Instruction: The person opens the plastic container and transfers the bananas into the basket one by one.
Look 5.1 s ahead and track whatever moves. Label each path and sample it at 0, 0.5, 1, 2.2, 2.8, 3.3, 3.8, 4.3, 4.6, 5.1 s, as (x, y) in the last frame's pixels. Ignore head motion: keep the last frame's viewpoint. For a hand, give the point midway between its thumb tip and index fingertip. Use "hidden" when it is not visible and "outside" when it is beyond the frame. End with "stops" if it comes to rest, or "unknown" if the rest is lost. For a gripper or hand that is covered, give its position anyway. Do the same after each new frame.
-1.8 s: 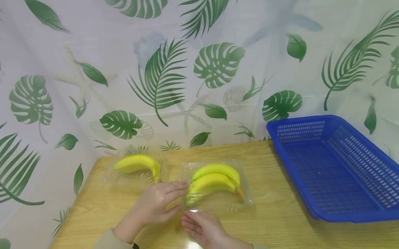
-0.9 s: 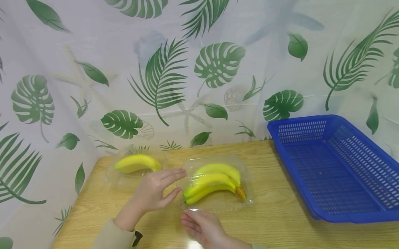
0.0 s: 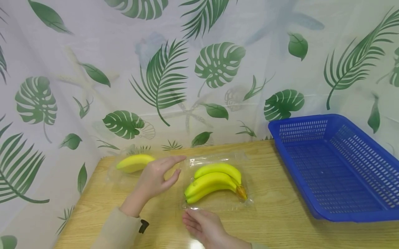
left hand: (191, 160) (190, 153) (190, 147) (189, 141) stops
right hand: (193, 203) (192, 203) (193, 203) (192, 203) (190, 204) (192, 200) (197, 193) (204, 185) (208, 181) (217, 176)

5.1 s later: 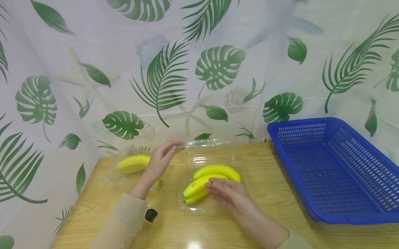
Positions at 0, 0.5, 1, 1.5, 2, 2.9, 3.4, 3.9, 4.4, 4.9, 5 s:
right hand: (216, 177) (223, 171) (230, 168) (234, 166) (238, 165) (237, 167) (235, 169) stops

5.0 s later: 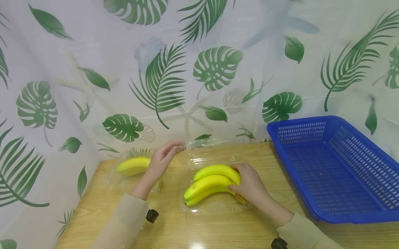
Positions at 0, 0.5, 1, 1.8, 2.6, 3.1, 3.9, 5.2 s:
bunch of yellow bananas: (214, 182) (215, 181) (214, 182) (213, 183) (213, 184) (213, 184) (215, 178) (227, 174)
right hand: (233, 172) (234, 169) (233, 168) (231, 168) (230, 170) (231, 168) (234, 162) (243, 156)

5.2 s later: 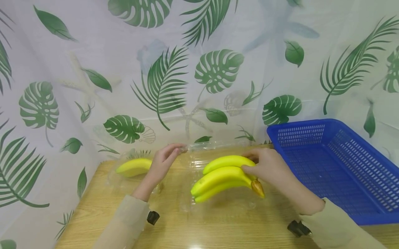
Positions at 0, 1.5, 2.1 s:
bunch of yellow bananas: (228, 175) (266, 164) (287, 156)
right hand: (244, 158) (281, 149) (304, 142)

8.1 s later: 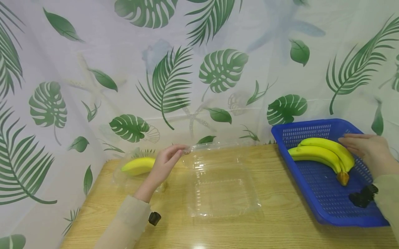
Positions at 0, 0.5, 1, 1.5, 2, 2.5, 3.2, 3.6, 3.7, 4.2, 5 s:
left hand: (193, 147) (193, 147) (193, 147) (193, 147) (193, 148) (193, 149) (194, 153) (195, 155) (196, 156) (197, 160) (200, 163)

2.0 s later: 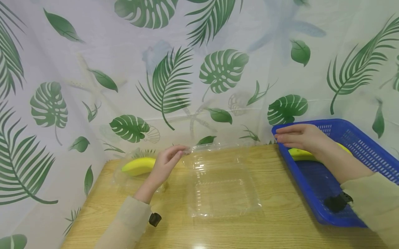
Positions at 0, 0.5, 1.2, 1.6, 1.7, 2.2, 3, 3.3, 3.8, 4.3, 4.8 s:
clear plastic clamshell container: (223, 183) (223, 183) (224, 184) (224, 185) (224, 185) (225, 185) (225, 179) (223, 176) (220, 171) (220, 167) (219, 165)
left hand: (193, 148) (193, 149) (194, 153) (196, 156) (196, 157) (198, 161) (201, 164) (201, 165) stops
right hand: (277, 133) (266, 139) (257, 145) (253, 148) (253, 149) (252, 153) (251, 155) (249, 156) (247, 158) (245, 157) (242, 156)

